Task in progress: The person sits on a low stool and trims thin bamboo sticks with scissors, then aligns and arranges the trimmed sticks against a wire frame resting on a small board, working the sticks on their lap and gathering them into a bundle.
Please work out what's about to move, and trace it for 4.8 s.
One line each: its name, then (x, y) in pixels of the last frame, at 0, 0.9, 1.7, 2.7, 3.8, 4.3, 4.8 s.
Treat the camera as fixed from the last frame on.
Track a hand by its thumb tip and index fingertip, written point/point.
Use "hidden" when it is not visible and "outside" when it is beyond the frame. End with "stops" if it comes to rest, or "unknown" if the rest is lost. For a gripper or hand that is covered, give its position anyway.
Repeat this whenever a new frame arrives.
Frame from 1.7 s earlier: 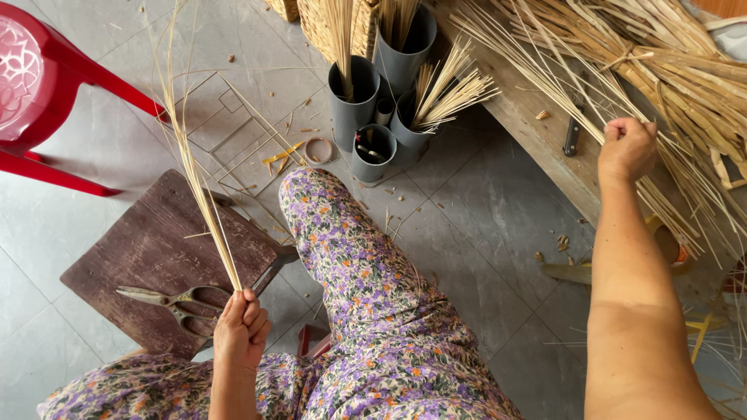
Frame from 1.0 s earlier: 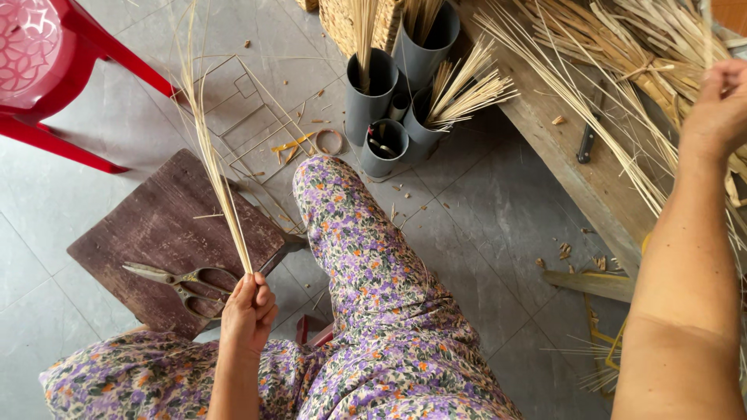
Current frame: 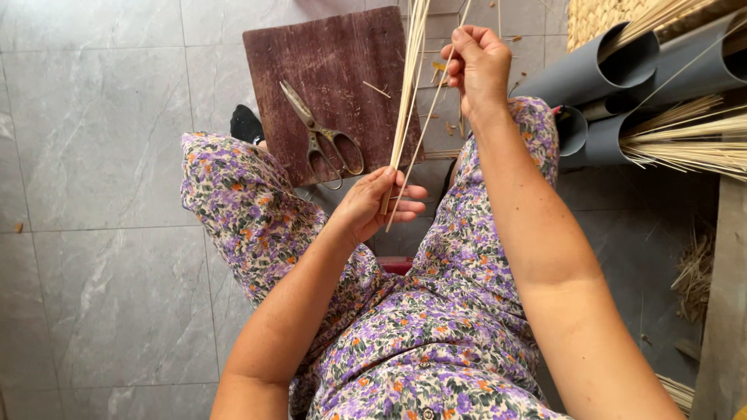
bundle of long bamboo sticks: (410, 87) (407, 93) (404, 69) (350, 174) (324, 193) (324, 199) (313, 197)
left hand: (389, 168)/(400, 182) (389, 168)/(403, 182) (374, 180)/(380, 196) (274, 362)/(276, 369) (320, 159)/(342, 163) (329, 169)/(341, 175) (318, 170)/(330, 177)
right hand: (458, 29)/(458, 31) (459, 13)/(459, 17) (375, 105)/(373, 117) (365, 94)/(352, 121) (313, 220)/(312, 248) (314, 228)/(315, 250) (344, 178)/(344, 168)

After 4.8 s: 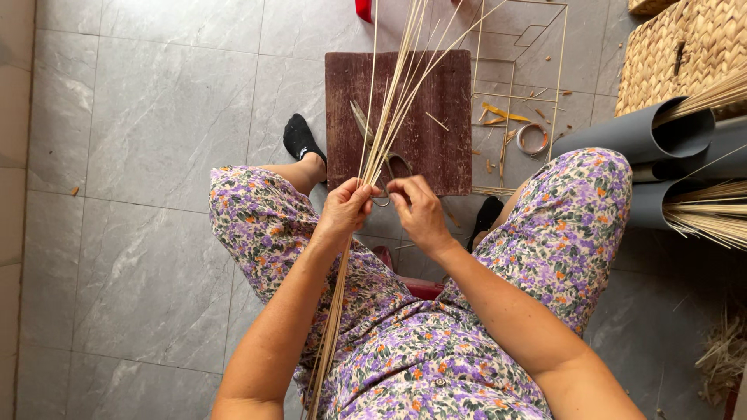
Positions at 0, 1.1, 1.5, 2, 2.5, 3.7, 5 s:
metal scissors: (376, 147) (424, 209) (433, 218) (410, 214) (398, 236) (394, 238) (394, 241)
bundle of long bamboo sticks: (357, 210) (345, 214) (348, 218) (352, 229) (349, 248) stops
left hand: (367, 186)/(376, 194) (362, 185)/(374, 189) (367, 187)/(382, 192) (373, 202)/(384, 208) (365, 227)/(375, 235) stops
right hand: (389, 197)/(391, 188) (430, 239)/(427, 203) (414, 227)/(411, 215) (403, 225)/(401, 224) (389, 248)/(393, 249) (380, 249)/(389, 251) (382, 255)/(391, 251)

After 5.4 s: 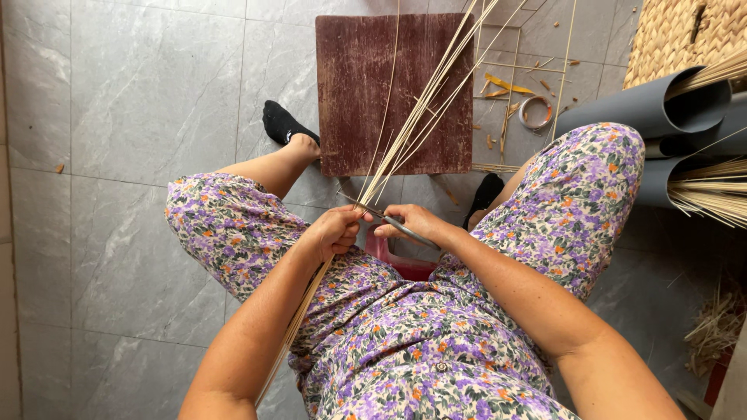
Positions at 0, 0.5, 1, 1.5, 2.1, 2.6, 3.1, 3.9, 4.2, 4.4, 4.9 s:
metal scissors: (390, 220) (390, 221) (388, 220) (389, 221) (389, 220) (391, 216) (512, 125) (553, 97) (549, 98) (551, 98) (561, 106)
bundle of long bamboo sticks: (345, 230) (345, 230) (344, 231) (344, 233) (343, 233) (300, 292) (282, 255) (301, 255) (306, 253) (307, 253) (363, 208)
left hand: (358, 210)/(368, 219) (357, 208)/(369, 220) (357, 209)/(367, 220) (356, 208)/(368, 221) (357, 209)/(368, 222) (346, 199)/(353, 213) (282, 111)/(301, 131) (306, 139)/(321, 157) (313, 138)/(329, 157) (315, 134)/(333, 153) (371, 19)/(387, 49)
right hand: (376, 233)/(388, 231) (377, 235)/(391, 228) (377, 236)/(391, 230) (378, 236)/(389, 229) (378, 237)/(389, 228) (384, 236)/(392, 217) (485, 134)/(508, 125) (549, 116)/(573, 82) (546, 118)/(568, 85) (542, 119)/(571, 87) (390, 215)/(372, 198)

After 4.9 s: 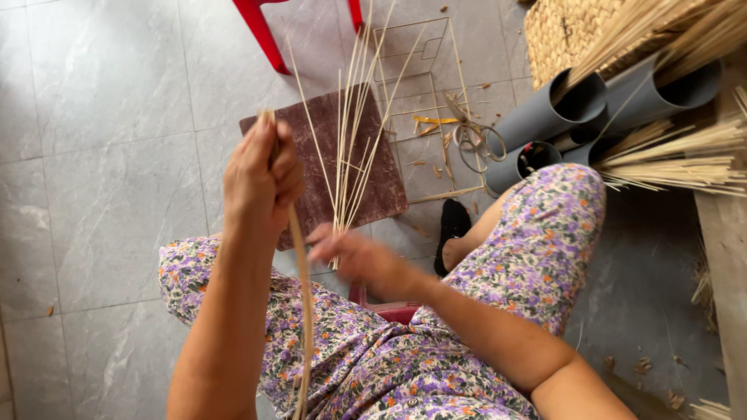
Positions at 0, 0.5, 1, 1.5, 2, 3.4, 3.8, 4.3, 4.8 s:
bundle of long bamboo sticks: (303, 274) (425, 159) outside outside hidden hidden hidden hidden hidden
bunch of short thin bamboo sticks: (350, 157) (350, 157) (350, 157) (350, 157) (355, 137) (351, 147) (341, 131) (370, 119) (399, 100)
left hand: (261, 122)/(283, 139) (156, 23)/(179, 28) (264, 159)/(274, 156) (325, 213)/(301, 205) (349, 211)/(339, 214) (351, 219)/(340, 222) (335, 211)/(343, 215) (342, 224)/(347, 213) (340, 225)/(351, 218)
right hand: (336, 272)/(318, 261) (508, 239)/(480, 250) outside outside (423, 192)/(414, 186) (361, 233)/(349, 216) (366, 214)/(357, 210) (423, 154)/(405, 135) (453, 108)/(431, 118)

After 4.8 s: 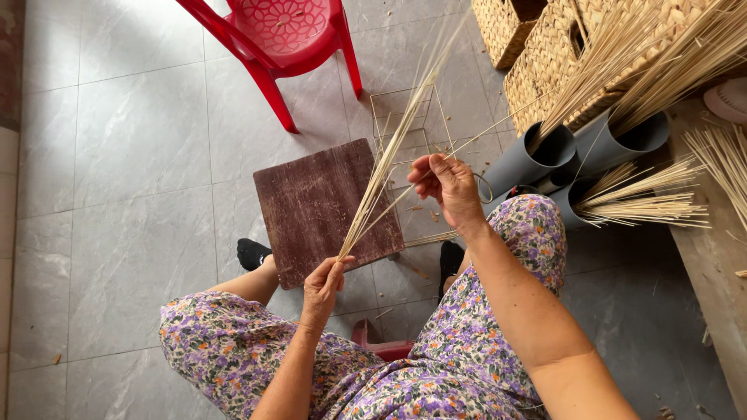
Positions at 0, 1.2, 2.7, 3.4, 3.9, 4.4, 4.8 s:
bunch of short thin bamboo sticks: (391, 152) (381, 168) (276, 175) (195, 204) (356, 173) (348, 197) (261, 183)
bunch of trimmed bamboo sticks: hidden (447, 164) (500, 150) (500, 153) (432, 173) (444, 158) (506, 141)
left hand: (341, 264)/(351, 258) (320, 278)/(334, 284) (260, 279)/(275, 281) (224, 284)/(240, 283) (298, 286)/(311, 290) (296, 285)/(309, 289) (258, 286)/(274, 287)
right hand: (437, 157)/(419, 166) (449, 128)/(426, 124) (524, 95)/(514, 108) (537, 96)/(522, 106) (434, 129)/(411, 124) (446, 116)/(433, 126) (569, 89)/(547, 107)

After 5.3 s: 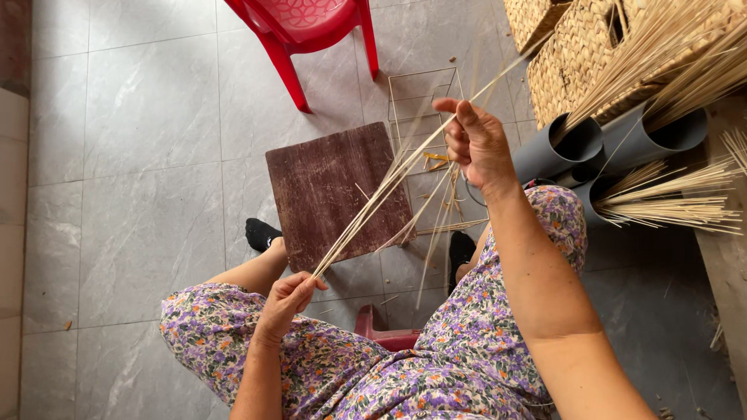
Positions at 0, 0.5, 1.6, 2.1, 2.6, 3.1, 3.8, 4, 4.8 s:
bunch of short thin bamboo sticks: (379, 196) (197, 173) (289, 153) (287, 192) (307, 186) (333, 191) (411, 192) (383, 175) (320, 161)
bunch of trimmed bamboo sticks: (458, 157) (504, 135) (373, 128) (360, 140) (360, 162) (351, 200) stops
left hand: (310, 279)/(322, 288) (243, 268)/(260, 270) (303, 234)/(311, 226) (306, 235)/(311, 228) (325, 239)/(327, 235) (335, 241)/(336, 237) (342, 251)/(350, 250) (338, 247)/(345, 246) (309, 232)/(313, 232)
right hand: (469, 106)/(441, 110) (573, 72)/(550, 90) (417, 34)/(405, 73) (366, 8)/(355, 41) (338, 137)/(344, 117) (342, 146)/(341, 139) (495, 99)/(464, 124) (608, 113)/(565, 114) (729, 285)/(728, 278)

